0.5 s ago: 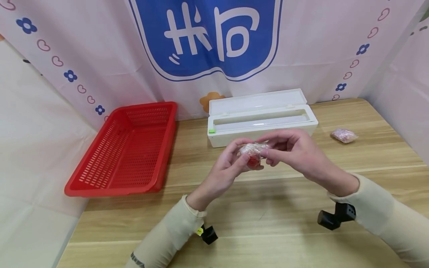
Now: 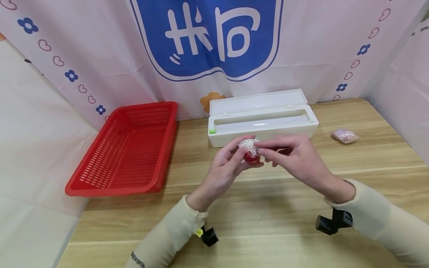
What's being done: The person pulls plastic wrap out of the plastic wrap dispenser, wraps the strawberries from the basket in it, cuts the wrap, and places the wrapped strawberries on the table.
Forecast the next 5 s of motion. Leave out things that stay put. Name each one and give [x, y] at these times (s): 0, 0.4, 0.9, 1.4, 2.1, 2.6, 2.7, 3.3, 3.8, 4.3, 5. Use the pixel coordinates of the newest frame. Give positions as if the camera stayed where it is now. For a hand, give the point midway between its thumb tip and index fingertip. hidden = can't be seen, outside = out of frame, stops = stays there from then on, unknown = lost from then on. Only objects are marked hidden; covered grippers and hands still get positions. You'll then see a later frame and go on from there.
red strawberry in plastic wrap: [250, 151] [252, 152] [250, 155] [253, 153] [254, 154] [252, 153] [254, 154] [252, 154] [255, 157] [256, 154] [259, 157]
left hand: [245, 142] [249, 143] [247, 149] [247, 147] [248, 150] [247, 148] [247, 148] [251, 152] [249, 150] [251, 151] [251, 156]

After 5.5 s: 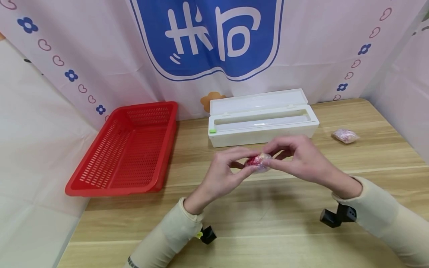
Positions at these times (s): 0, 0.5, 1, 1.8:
red strawberry in plastic wrap: [259, 162] [260, 168] [264, 162] [321, 143]
left hand: [253, 161] [255, 166] [252, 158] [229, 137]
right hand: [256, 159] [258, 162] [263, 154] [323, 138]

